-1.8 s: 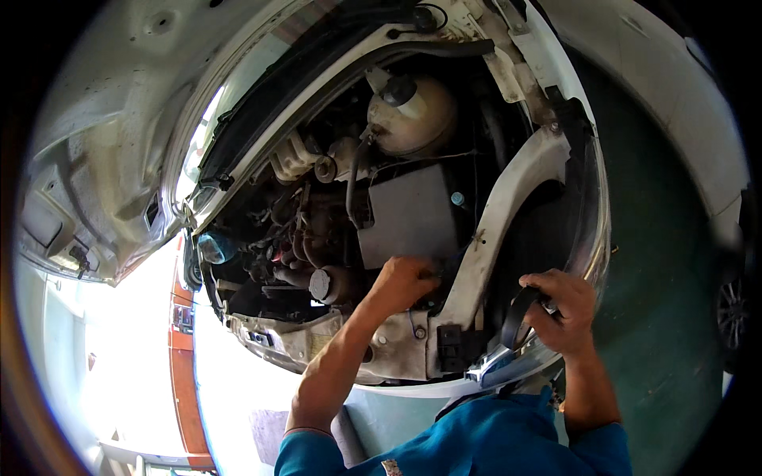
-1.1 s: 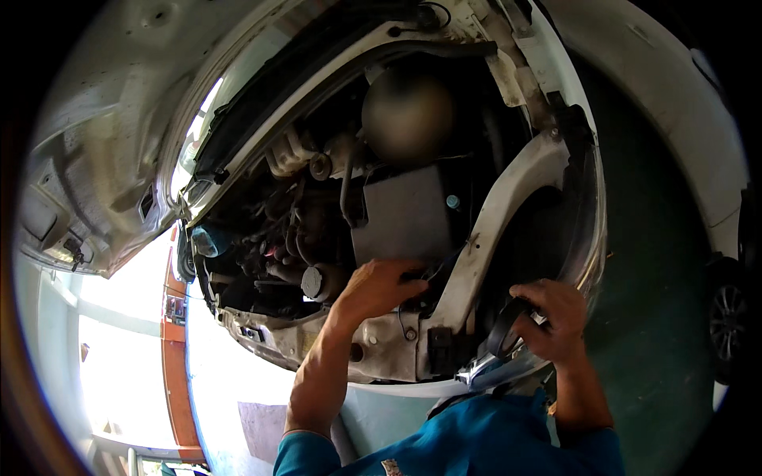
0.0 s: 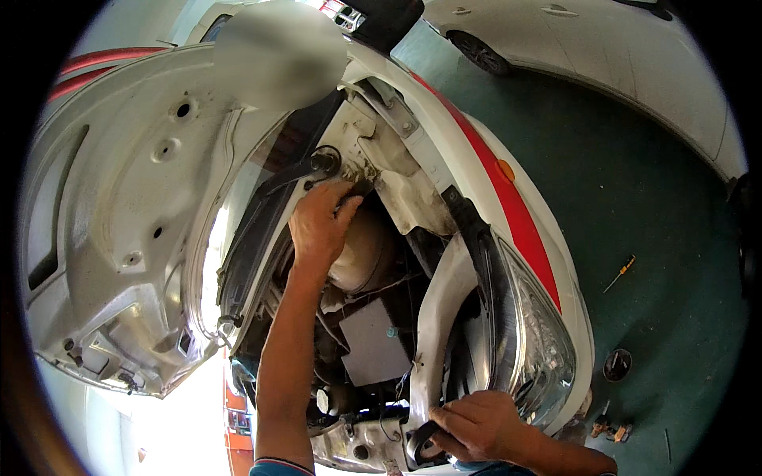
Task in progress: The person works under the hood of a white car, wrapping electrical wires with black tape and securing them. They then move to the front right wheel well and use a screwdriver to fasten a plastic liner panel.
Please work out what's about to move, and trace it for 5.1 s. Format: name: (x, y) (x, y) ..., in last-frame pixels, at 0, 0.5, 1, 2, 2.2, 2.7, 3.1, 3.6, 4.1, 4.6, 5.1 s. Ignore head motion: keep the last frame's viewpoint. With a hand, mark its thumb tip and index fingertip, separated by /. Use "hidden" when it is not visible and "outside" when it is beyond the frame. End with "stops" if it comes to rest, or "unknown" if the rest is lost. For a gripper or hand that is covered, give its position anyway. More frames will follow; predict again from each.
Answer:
black tape roll: (425, 444) (436, 431) (464, 398) hidden hidden hidden hidden hidden (714, 236) (698, 244) (686, 267)
lit cigarette: hidden hidden outside outside hidden outside (591, 462) (639, 371) (659, 402) hidden hidden
left hand: (357, 202)/(346, 187) (353, 204)/(334, 182) outside unknown
right hand: (433, 437)/(434, 416) (441, 423)/(440, 400) (451, 399)/(468, 365) unknown

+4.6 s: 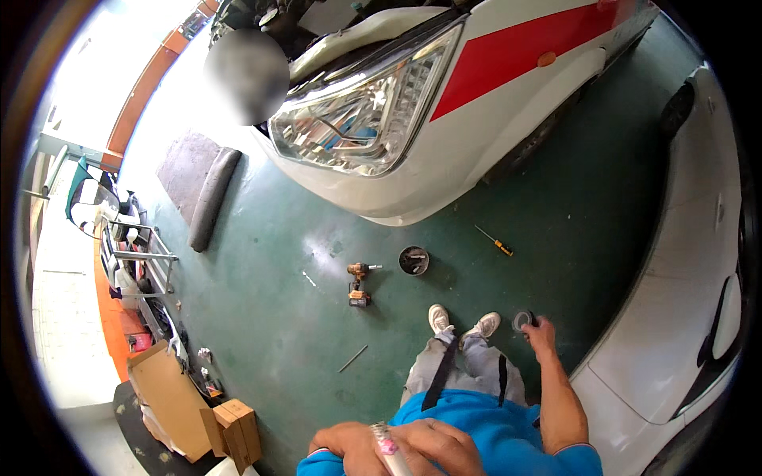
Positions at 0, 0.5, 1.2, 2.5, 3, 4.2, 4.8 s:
black tape roll: (524, 322) (504, 305) (494, 290) (450, 271) (459, 268) hidden hidden
yellow-handled screwdriver: (495, 242) (495, 242) (495, 242) (495, 242) (495, 242) (508, 213) (502, 211)
lit cigarette: (391, 452) (273, 424) hidden hidden hidden hidden hidden
left hand: outside outside (482, 296)/(463, 285) (446, 271)/(444, 269) (457, 268)/(453, 265) (471, 212)/(464, 208) (502, 168)/(503, 159)
right hand: (523, 327)/(529, 323) (503, 313)/(512, 304) (501, 292)/(502, 285) (499, 227)/(498, 221) (510, 232)/(508, 226) (514, 221)/(506, 219) (491, 215)/(487, 213)

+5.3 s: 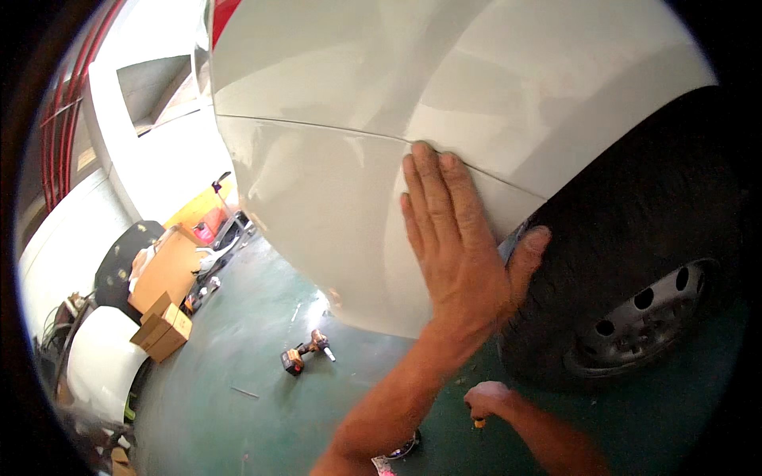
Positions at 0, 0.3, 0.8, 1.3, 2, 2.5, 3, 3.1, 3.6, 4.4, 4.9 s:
yellow-handled screwdriver: (480, 420) (479, 422) (476, 427) (478, 437) (565, 399) stops
left hand: (525, 220)/(430, 151) (527, 372)/(535, 314) (458, 232)/(426, 146) (449, 210)/(433, 131) (452, 217)/(438, 134) (459, 221)/(413, 125) (458, 219)/(414, 123) (464, 219)/(413, 123) (451, 231)/(405, 165) (450, 225)/(396, 144) (458, 233)/(396, 135)
right hand: (475, 415)/(474, 410) (465, 408)/(464, 402) (454, 424)/(452, 418) (452, 432)/(454, 428) (434, 417)/(432, 414) (459, 318)/(465, 288) (464, 314)/(465, 285) (489, 289)/(492, 253) (488, 271)/(466, 242) (452, 238)/(467, 203) (445, 216)/(474, 198)

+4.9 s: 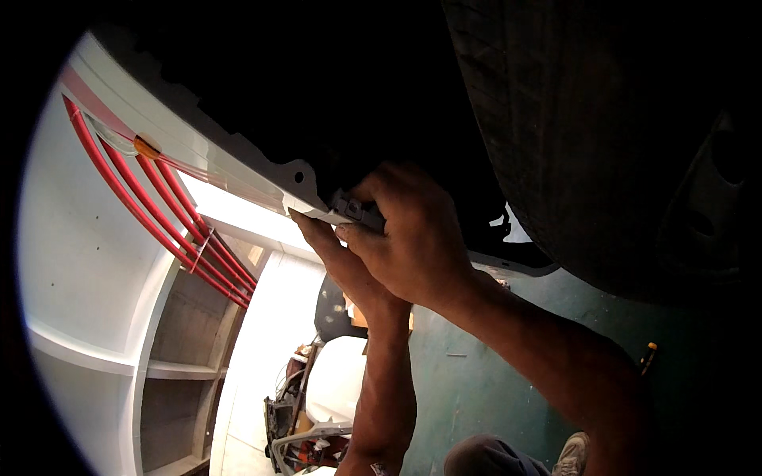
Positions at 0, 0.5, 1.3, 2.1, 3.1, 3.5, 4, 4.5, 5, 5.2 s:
yellow-handled screwdriver: (645, 363) (645, 363) (645, 363) (625, 405) (650, 366) (550, 357) (519, 373) (531, 363) (571, 354) (601, 342)
left hand: (391, 210)/(295, 201) (384, 205)/(306, 198) (395, 209)/(304, 198) (474, 344)/(448, 326) (407, 258)/(311, 266) (405, 252)/(307, 256) (405, 249)/(305, 249) (406, 243)/(302, 245) (402, 256)/(308, 250) (397, 261)/(314, 247)
right hand: (346, 224)/(355, 194) (367, 237)/(370, 203) (387, 223)/(390, 202) (630, 406)/(629, 397) (665, 430)/(678, 376) (596, 408)/(592, 362) (561, 417)/(558, 365) (562, 406)/(558, 360) (604, 391)/(584, 338) (627, 384)/(616, 329)

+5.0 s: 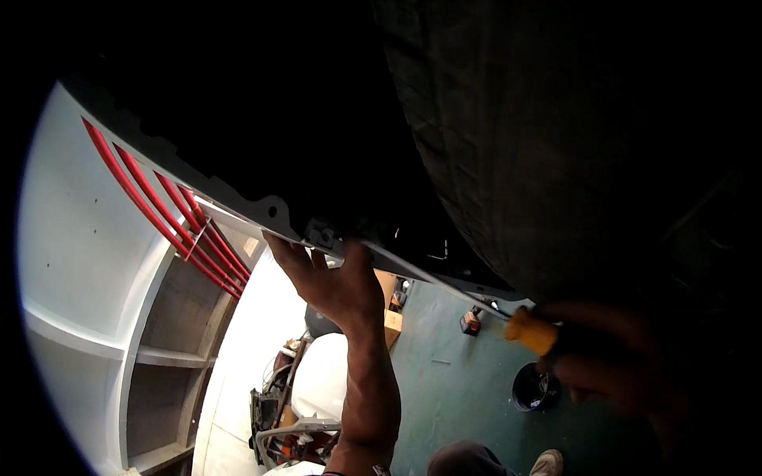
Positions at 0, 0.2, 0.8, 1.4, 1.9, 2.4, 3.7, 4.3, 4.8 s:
yellow-handled screwdriver: (506, 319) (552, 320) (564, 320) (544, 321) (544, 323) hidden (617, 432) (617, 432) hidden
left hand: (356, 226)/(273, 215) (351, 230)/(278, 213) (362, 208)/(285, 197) (353, 225)/(282, 199) (352, 225)/(272, 208) (299, 245)/(270, 213) (293, 246)/(269, 214) (349, 209)/(279, 194) (354, 215)/(279, 197)
right hand: (556, 373)/(536, 316) (590, 372)/(578, 312) (597, 375)/(589, 312) (585, 374)/(575, 321) (574, 379)/(571, 329) (529, 377)/(534, 346) (335, 245)/(336, 210) (383, 250)/(360, 223) (385, 255)/(365, 231)

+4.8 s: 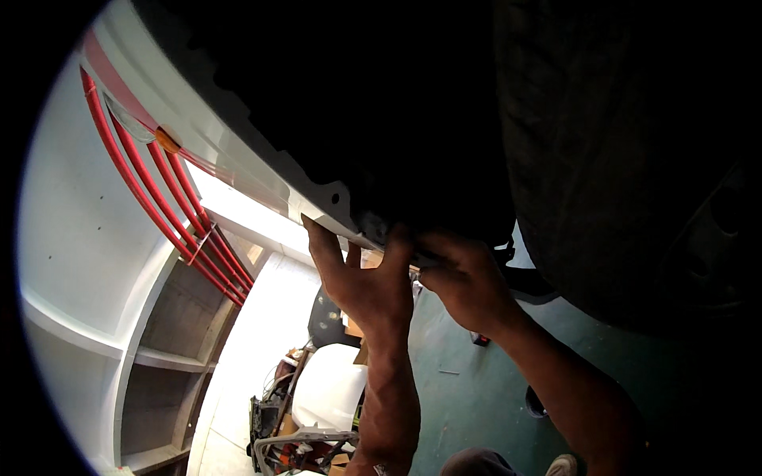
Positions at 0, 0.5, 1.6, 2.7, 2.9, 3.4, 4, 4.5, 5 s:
left hand: (396, 227)/(313, 204) (403, 221)/(310, 203) (415, 211)/(308, 197) (401, 181)/(287, 174) (375, 221)/(263, 208) (390, 274)/(287, 256) (390, 284)/(289, 267) (396, 282)/(289, 270) (387, 283)/(269, 259)
right hand: (426, 269)/(405, 244) (423, 232)/(403, 206) (405, 227)/(381, 201) (375, 144)/(364, 127) (313, 155)/(308, 160) (335, 252)/(336, 229) (354, 279)/(344, 243) (395, 268)/(384, 245) (399, 260)/(384, 240)

